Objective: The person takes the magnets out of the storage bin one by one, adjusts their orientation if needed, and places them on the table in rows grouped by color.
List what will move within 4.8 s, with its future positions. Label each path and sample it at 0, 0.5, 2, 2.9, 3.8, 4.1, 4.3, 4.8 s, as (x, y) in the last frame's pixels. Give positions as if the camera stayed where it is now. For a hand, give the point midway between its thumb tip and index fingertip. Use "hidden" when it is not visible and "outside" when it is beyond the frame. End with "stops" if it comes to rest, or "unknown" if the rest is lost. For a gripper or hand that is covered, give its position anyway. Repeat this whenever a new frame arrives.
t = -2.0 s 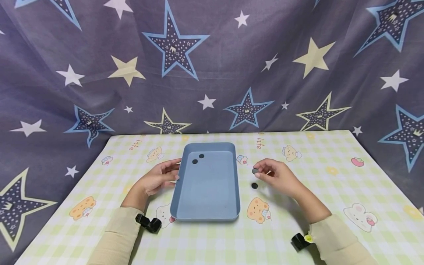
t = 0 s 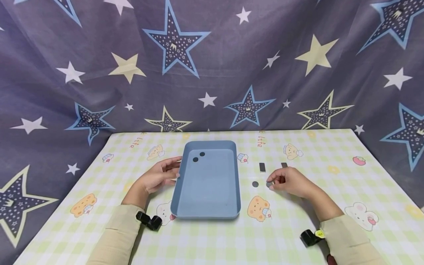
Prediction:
right hand: (263, 185) (263, 185) (250, 176) (235, 166) (221, 156) (217, 154) (213, 153) (208, 149)

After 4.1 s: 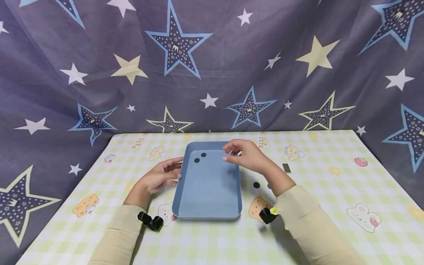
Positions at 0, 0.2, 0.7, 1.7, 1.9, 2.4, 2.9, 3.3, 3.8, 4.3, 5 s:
right hand: (218, 154) (215, 153) (210, 150) (201, 147) (200, 147) (199, 151) (200, 155) (199, 155) (200, 160) (201, 158) (197, 150)

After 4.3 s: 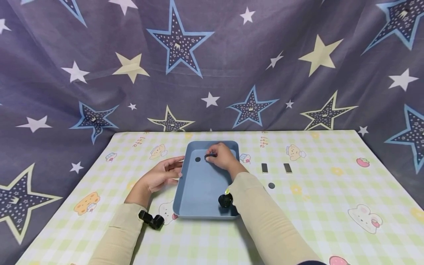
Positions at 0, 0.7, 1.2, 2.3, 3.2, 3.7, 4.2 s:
round black magnet: (206, 156) (204, 148) (205, 147) (215, 151) (225, 156) (231, 158) (238, 160)
right hand: (202, 157) (198, 149) (199, 147) (208, 152) (218, 158) (224, 160) (231, 162)

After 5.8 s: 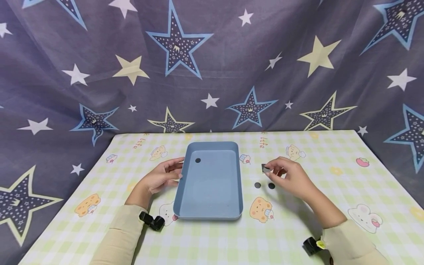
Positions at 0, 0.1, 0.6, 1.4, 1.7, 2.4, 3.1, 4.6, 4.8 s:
round black magnet: (266, 170) (268, 171) (273, 173) (283, 181) (285, 184) stops
right hand: (261, 170) (262, 171) (267, 173) (277, 181) (279, 185) (279, 186) (278, 177) (251, 175) (248, 173)

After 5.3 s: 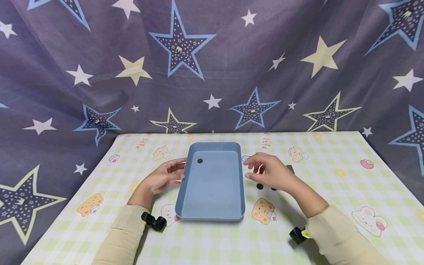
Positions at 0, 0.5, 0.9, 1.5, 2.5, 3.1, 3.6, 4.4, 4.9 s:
right hand: (240, 170) (229, 164) (221, 158) (212, 156) (203, 156) (197, 161) (195, 161) (197, 167) (198, 165)

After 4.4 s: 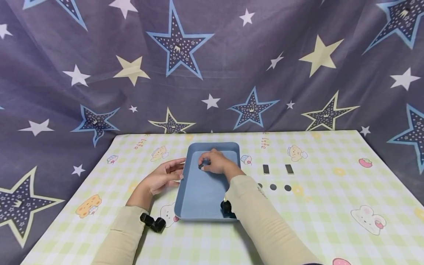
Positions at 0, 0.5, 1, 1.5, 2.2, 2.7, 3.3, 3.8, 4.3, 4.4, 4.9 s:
round black magnet: (201, 166) (202, 165) (202, 161) (205, 159) (210, 158) (216, 158) (221, 158) (231, 159) (244, 163) (247, 163) (255, 166)
right hand: (196, 167) (197, 165) (197, 162) (200, 159) (205, 159) (210, 159) (216, 159) (225, 160) (238, 163) (241, 164) (248, 166)

